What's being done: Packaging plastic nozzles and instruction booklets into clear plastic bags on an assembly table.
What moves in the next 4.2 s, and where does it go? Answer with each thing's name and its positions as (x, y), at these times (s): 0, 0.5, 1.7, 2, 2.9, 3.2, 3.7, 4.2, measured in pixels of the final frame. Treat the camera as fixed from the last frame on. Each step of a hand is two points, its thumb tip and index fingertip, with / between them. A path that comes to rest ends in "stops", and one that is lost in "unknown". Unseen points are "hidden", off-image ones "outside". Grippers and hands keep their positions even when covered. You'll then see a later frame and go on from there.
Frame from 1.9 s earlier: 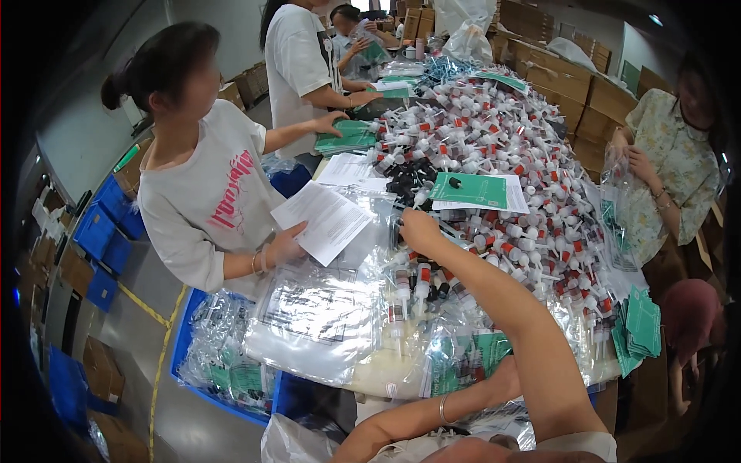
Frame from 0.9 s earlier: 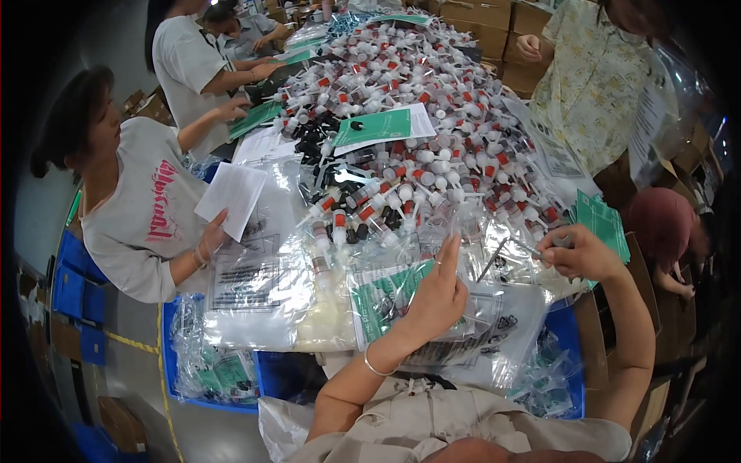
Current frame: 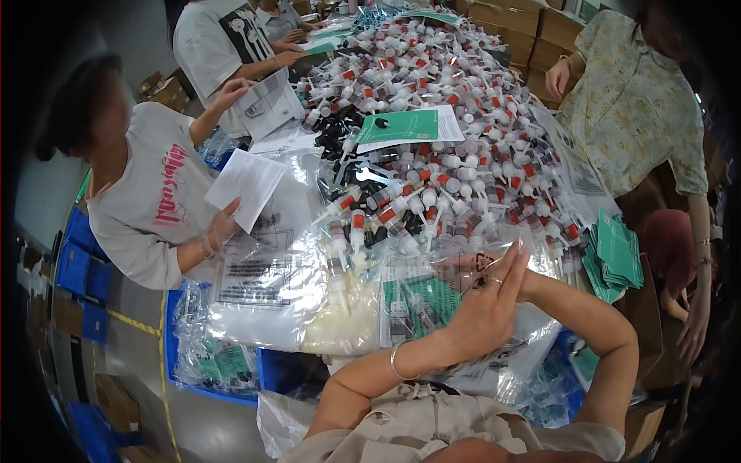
clear plastic bag with green booklet: (428, 301) (441, 293) (444, 300) (447, 299) (449, 306) (446, 306) (430, 306) (443, 294)
bunch of black plastic caps: hidden hidden (383, 214) (430, 202) hidden hidden hidden (433, 168)
left hand: (506, 300)/(520, 249) (493, 303)/(501, 257) (500, 307)/(508, 278) (501, 306)/(507, 273) (519, 311)/(527, 303) (517, 310)/(524, 299) (504, 306)/(514, 290) (495, 311)/(505, 273)
right hand: (482, 285)/(469, 275) (514, 226)/(514, 224) (391, 217)/(382, 212) (434, 178)/(415, 189) (328, 144)/(330, 140) (327, 130)/(336, 124) (335, 149)/(333, 146) (410, 188)/(416, 188)

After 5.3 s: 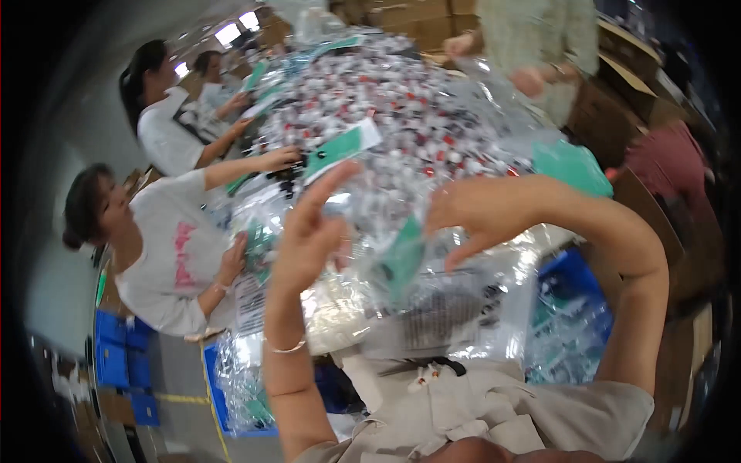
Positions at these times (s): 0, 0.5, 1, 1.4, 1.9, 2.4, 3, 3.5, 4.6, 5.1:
clear plastic bag with green booklet: (399, 257) (595, 252) (591, 370) (543, 364) stops
empty clear bag with printed warning: (440, 313) (440, 313) (440, 313) (440, 313) (450, 313) (450, 288) (420, 252) (434, 255) (424, 258) (419, 261)
left hand: (348, 227)/(353, 162) (652, 248)/(653, 131) (528, 290)/(547, 265) (446, 319)/(446, 292) (426, 310)/(407, 273) (418, 275)/(405, 271) (379, 234)/(386, 225) (403, 270)/(397, 245) (462, 271)/(453, 262) (438, 273)/(438, 254)
right hand: (441, 250)/(438, 235) (646, 273)/(650, 256) (614, 351)/(614, 348) (561, 390)/(561, 377) (514, 323)/(516, 309) (518, 286)/(514, 269) (489, 249)/(479, 218) (487, 265)/(482, 234) (465, 264)/(467, 270) (432, 267)/(438, 269)

